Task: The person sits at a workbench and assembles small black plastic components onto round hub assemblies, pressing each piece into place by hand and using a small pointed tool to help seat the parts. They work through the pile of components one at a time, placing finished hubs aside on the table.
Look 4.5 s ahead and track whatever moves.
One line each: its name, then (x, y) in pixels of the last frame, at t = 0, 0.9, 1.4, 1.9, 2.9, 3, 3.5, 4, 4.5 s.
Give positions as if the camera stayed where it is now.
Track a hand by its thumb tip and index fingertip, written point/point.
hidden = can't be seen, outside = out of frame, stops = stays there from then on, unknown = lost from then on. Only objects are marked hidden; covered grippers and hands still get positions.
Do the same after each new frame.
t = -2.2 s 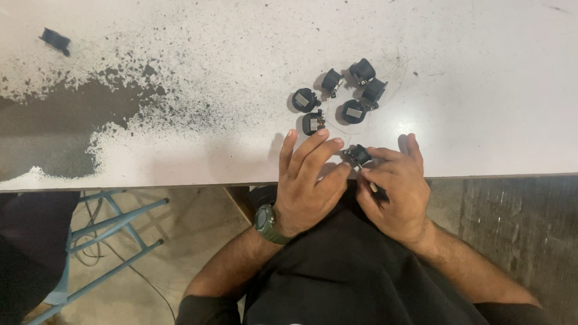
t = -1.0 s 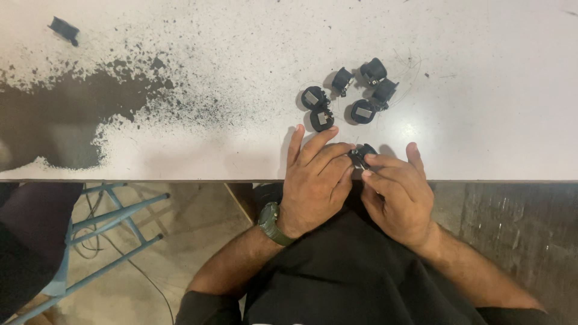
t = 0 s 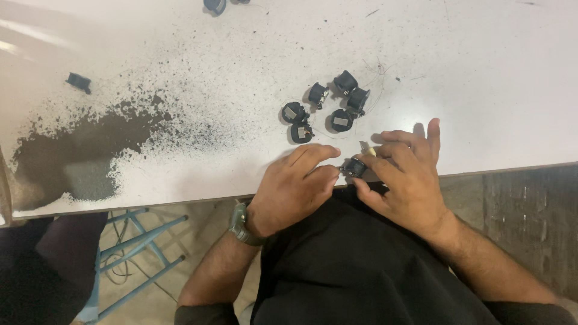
black plastic bobbin: (354, 167) (358, 167) (362, 167) outside stops
black plastic bobbin: (340, 121) (340, 121) (340, 121) (347, 113) (360, 161) stops
small blade with pale handle: (370, 152) (373, 188) (367, 184) (440, 129) (383, 148) (387, 145) (381, 187) (372, 183) (366, 184)
left hand: (334, 180)/(333, 173) (342, 178)/(335, 173) (348, 180)/(340, 174) (359, 127)/(342, 105) (352, 176)/(352, 166) (349, 178)/(348, 168) (349, 176)/(347, 172) (352, 176)/(352, 171) (348, 175)/(345, 168)
right hand: (358, 182)/(361, 160) (367, 187)/(372, 181) (369, 186)/(368, 184) (441, 138)/(437, 130) (368, 173)/(375, 155) (372, 175)/(379, 158) (371, 181)/(374, 176) (368, 184)/(371, 181) (367, 186)/(369, 189)

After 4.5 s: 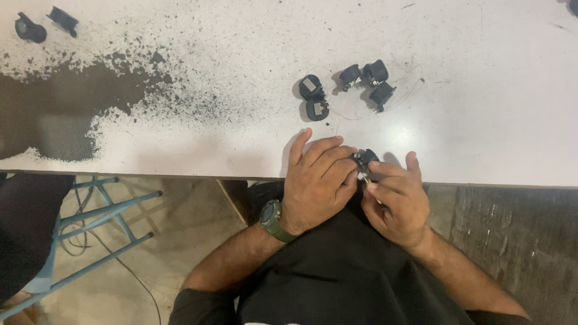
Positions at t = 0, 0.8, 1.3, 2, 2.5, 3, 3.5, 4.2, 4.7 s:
black plastic bobbin: (366, 161) (367, 158) (363, 162) (363, 164) (364, 162) (367, 164) (414, 130) (521, 61) (521, 61)
black plastic bobbin: (381, 95) (381, 95) (381, 95) (381, 95) (381, 95) (381, 95) (381, 95) (372, 157) (378, 158)
small blade with pale handle: (368, 183) (388, 139) (380, 146) (378, 148) (393, 160) (374, 183) (421, 147) (391, 137) (393, 142)
left hand: (354, 171)/(352, 164) (350, 167)/(355, 151) (347, 167)/(346, 162) (348, 165)/(347, 159) (347, 170)/(347, 161) (353, 172)/(351, 163) (368, 147)/(362, 130) (359, 166)/(371, 141) (349, 175)/(370, 147)
right hand: (368, 185)/(373, 188) (366, 176)/(380, 148) (360, 176)/(369, 155) (362, 179)/(369, 157) (375, 177)/(383, 164) (370, 183)/(377, 182) (416, 152)/(426, 145) (377, 174)/(385, 148) (374, 171)/(388, 153)

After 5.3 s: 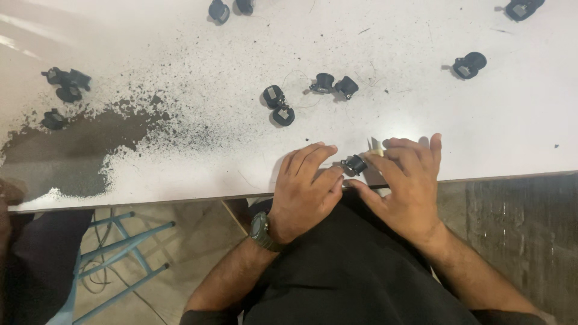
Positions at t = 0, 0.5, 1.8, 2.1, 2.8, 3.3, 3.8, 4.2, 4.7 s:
small blade with pale handle: (377, 149) (371, 188) (363, 184) (380, 172) (366, 151) (364, 153) (365, 185) (369, 191) (377, 190)
right hand: (359, 182)/(369, 161) (365, 185)/(369, 178) (363, 185)/(364, 186) (373, 180)/(367, 174) (354, 180)/(358, 161) (356, 182)/(358, 162) (363, 187)/(368, 183) (366, 189)/(368, 184) (375, 179)/(376, 173)

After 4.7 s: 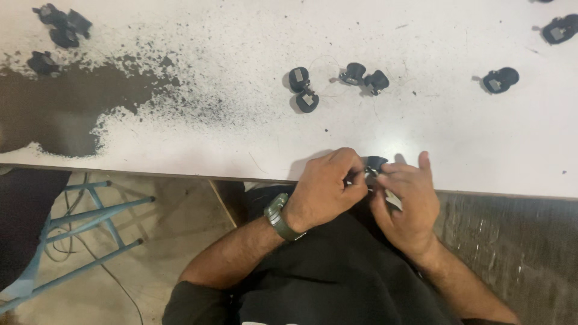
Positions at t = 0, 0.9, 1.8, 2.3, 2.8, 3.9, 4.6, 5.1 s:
black plastic bobbin: (307, 101) (352, 160) (364, 164) (362, 163) stops
small blade with pale handle: (386, 192) (372, 147) (377, 154) (387, 158) (372, 192) (368, 187) (367, 181) (375, 150)
left hand: (359, 179)/(354, 172) (359, 173)/(345, 151) (348, 192)/(350, 165) (347, 176)/(347, 170) (346, 176)/(348, 171) (349, 174)/(350, 166) (347, 176)/(346, 167) (341, 171)/(340, 162)
right hand: (383, 181)/(388, 176) (357, 182)/(365, 155) (361, 180)/(373, 162) (370, 179)/(376, 170) (363, 184)/(369, 179) (367, 185)/(369, 186) (370, 181)/(370, 182) (358, 176)/(369, 156)

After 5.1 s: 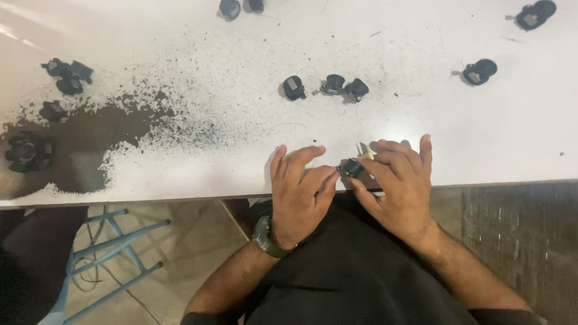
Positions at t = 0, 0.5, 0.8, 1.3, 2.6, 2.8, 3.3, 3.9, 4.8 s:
black plastic bobbin: (350, 168) (352, 175) (354, 176) (359, 176) (523, 37) stops
black plastic bobbin: (356, 89) (356, 89) (356, 89) (356, 89) (365, 165) (360, 162) (364, 166) stops
small blade with pale handle: (367, 153) (365, 158) (369, 159) (367, 197) (389, 145) (380, 149) (386, 154) (380, 193) (369, 189)
left hand: (335, 177)/(332, 169) (342, 182)/(341, 178) (338, 181)/(334, 175) (346, 185)/(338, 181) (354, 171)/(367, 147) (347, 180)/(352, 149) (352, 181)/(351, 173) (354, 183)/(354, 177) (350, 184)/(350, 179)
right hand: (354, 180)/(361, 160) (354, 187)/(359, 168) (358, 187)/(363, 166) (363, 196)/(372, 193) (370, 179)/(381, 152) (363, 179)/(371, 156) (369, 181)/(379, 162) (372, 189)/(376, 182) (369, 191)/(371, 190)

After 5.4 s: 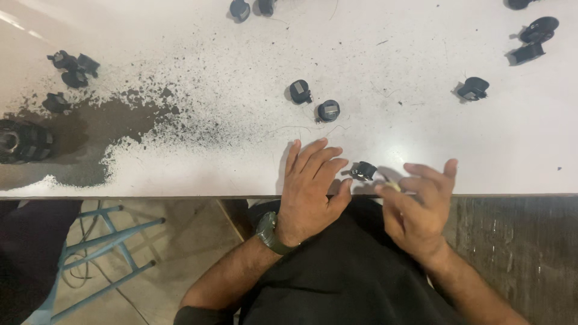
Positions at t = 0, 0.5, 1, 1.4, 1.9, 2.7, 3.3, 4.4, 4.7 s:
black plastic bobbin: (362, 171) (364, 173) (362, 178) (368, 178) (368, 177) (464, 104) stops
black plastic bobbin: (329, 110) (329, 110) (329, 110) (329, 110) (329, 110) (333, 109) (365, 173) stops
small blade with pale handle: (391, 184) (382, 160) (380, 164) (380, 199) (377, 202) (402, 158) (381, 156) (395, 179) (377, 199)
left hand: (348, 184)/(346, 167) (347, 184)/(347, 179) (347, 181)/(346, 176) (353, 184)/(347, 181) (356, 187)/(348, 183) (346, 122)/(338, 105) (339, 186)/(357, 159) (350, 198)/(345, 179) (350, 189)/(351, 179)
right hand: (381, 189)/(379, 184) (361, 185)/(372, 166) (361, 191)/(370, 172) (372, 196)/(381, 192) (372, 198)/(378, 194) (397, 175)/(396, 164) (360, 187)/(371, 164) (373, 192)/(382, 183) (369, 195)/(376, 190)

